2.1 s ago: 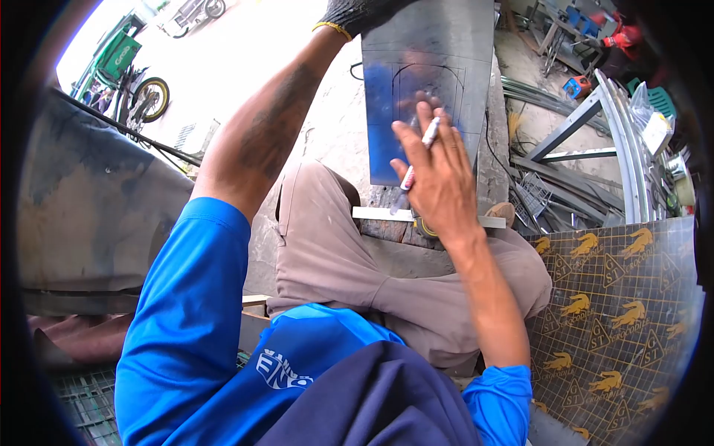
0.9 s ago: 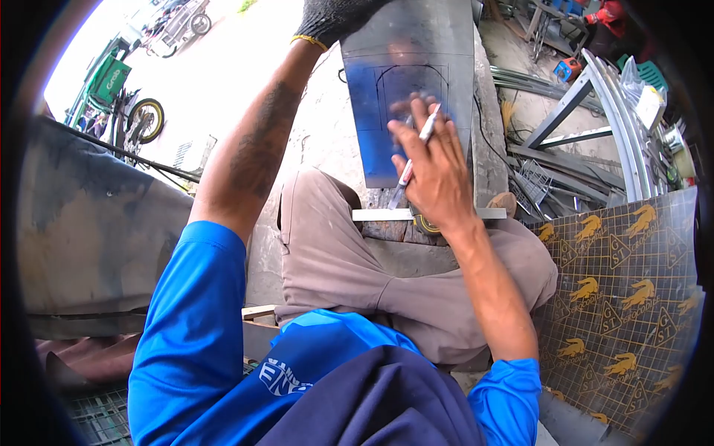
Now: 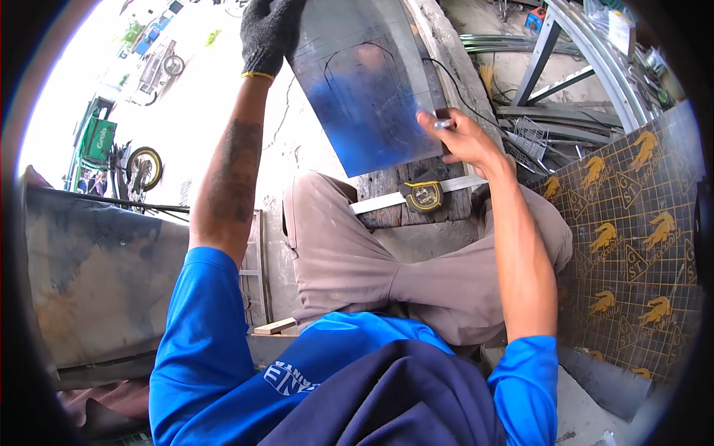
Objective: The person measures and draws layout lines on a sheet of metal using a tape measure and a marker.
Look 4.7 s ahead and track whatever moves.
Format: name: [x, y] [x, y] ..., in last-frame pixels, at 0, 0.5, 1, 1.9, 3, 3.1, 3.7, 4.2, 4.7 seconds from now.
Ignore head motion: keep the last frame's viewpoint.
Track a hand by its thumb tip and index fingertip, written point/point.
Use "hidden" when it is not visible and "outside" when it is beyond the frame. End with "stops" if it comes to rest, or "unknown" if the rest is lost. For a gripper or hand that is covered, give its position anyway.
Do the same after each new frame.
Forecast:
folded galvanized metal sheet: [363, 76] [363, 72] [361, 78] [363, 76] [366, 83] [371, 88] [377, 96] [382, 98] [370, 86]
white marker pen: [443, 124] [452, 110] hidden hidden [487, 158] [482, 168] [477, 154] [478, 147] [526, 190]
left hand: outside/[288, 2] outside outside outside outside [321, 3]/outside [321, 32]/[322, 23] [338, 36]/[334, 27] [333, 61]/[323, 49]
right hand: [416, 122]/[429, 125] [437, 100]/[430, 121] [425, 111]/[424, 122] [425, 113]/[422, 133] [452, 144]/[444, 139] [453, 153]/[447, 148] [451, 141]/[445, 139] [452, 135]/[446, 131] [528, 163]/[499, 140]

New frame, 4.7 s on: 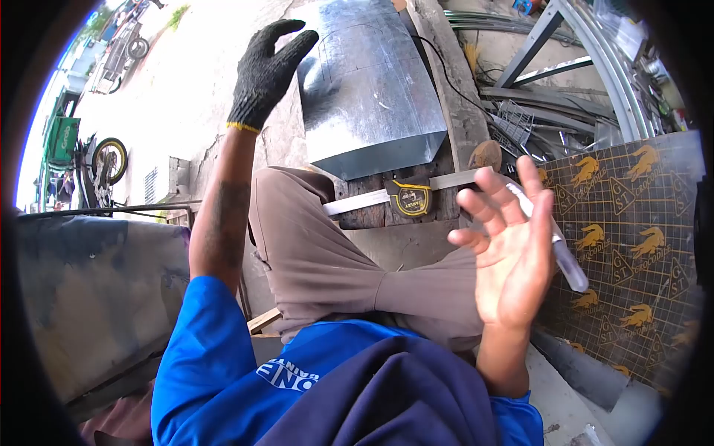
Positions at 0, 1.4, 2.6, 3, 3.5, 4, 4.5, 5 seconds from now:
folded galvanized metal sheet: [366, 80] [366, 80] [366, 80] [366, 80] [355, 69] [356, 70] [357, 70] [351, 70]
white marker pen: [543, 226] [466, 188] [447, 188] [466, 176] [462, 174] stops
black and yellow tape measure: [411, 200] [426, 187] [367, 217] [323, 198] [342, 228] [342, 235] [344, 235] [349, 235]
left hand: [310, 41]/[297, 25] [382, 154]/[441, 156] [370, 206]/[383, 192] [325, 174]/[321, 129] [359, 206]/[335, 146] stops
right hand: [553, 201]/[517, 160] [425, 158]/[437, 145] [414, 170]/[418, 151] [432, 157]/[439, 135] [430, 158]/[438, 130] [429, 159]/[436, 131] stops

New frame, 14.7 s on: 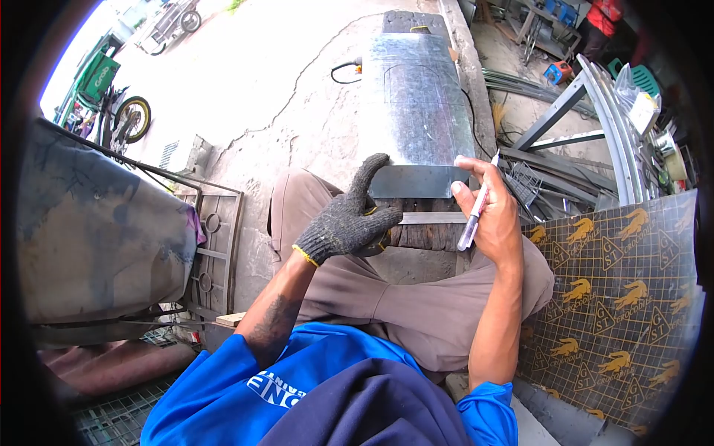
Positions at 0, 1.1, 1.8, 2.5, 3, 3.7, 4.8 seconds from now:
white marker pen: [479, 201] hidden hidden hidden [444, 233] [521, 174] [497, 166]
black and yellow tape measure: [375, 240] [372, 241] [371, 241] [371, 241] [379, 258] [316, 198] [313, 184]
left hand: [397, 215]/[379, 162] [396, 216]/[380, 160] [397, 215]/[382, 163] [397, 215]/[383, 164] [408, 230]/[391, 210] [348, 163]/[346, 163] unknown
right hand: [457, 186]/[465, 165] [456, 185]/[463, 166] [457, 184]/[464, 166] [457, 182]/[464, 163] [412, 229]/[409, 200] [498, 157]/[505, 149] [476, 147]/[480, 154]

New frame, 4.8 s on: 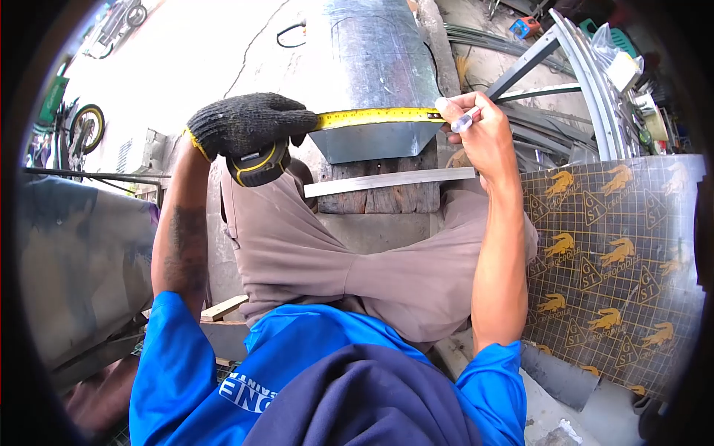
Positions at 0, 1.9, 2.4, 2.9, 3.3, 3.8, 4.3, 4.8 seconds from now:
white marker pen: [469, 118] [494, 117] [492, 118] [486, 119] [485, 119] stops
right hand: [443, 99]/[448, 106] [452, 82]/[432, 88] [452, 90]/[436, 102] [440, 94]/[428, 110] stops

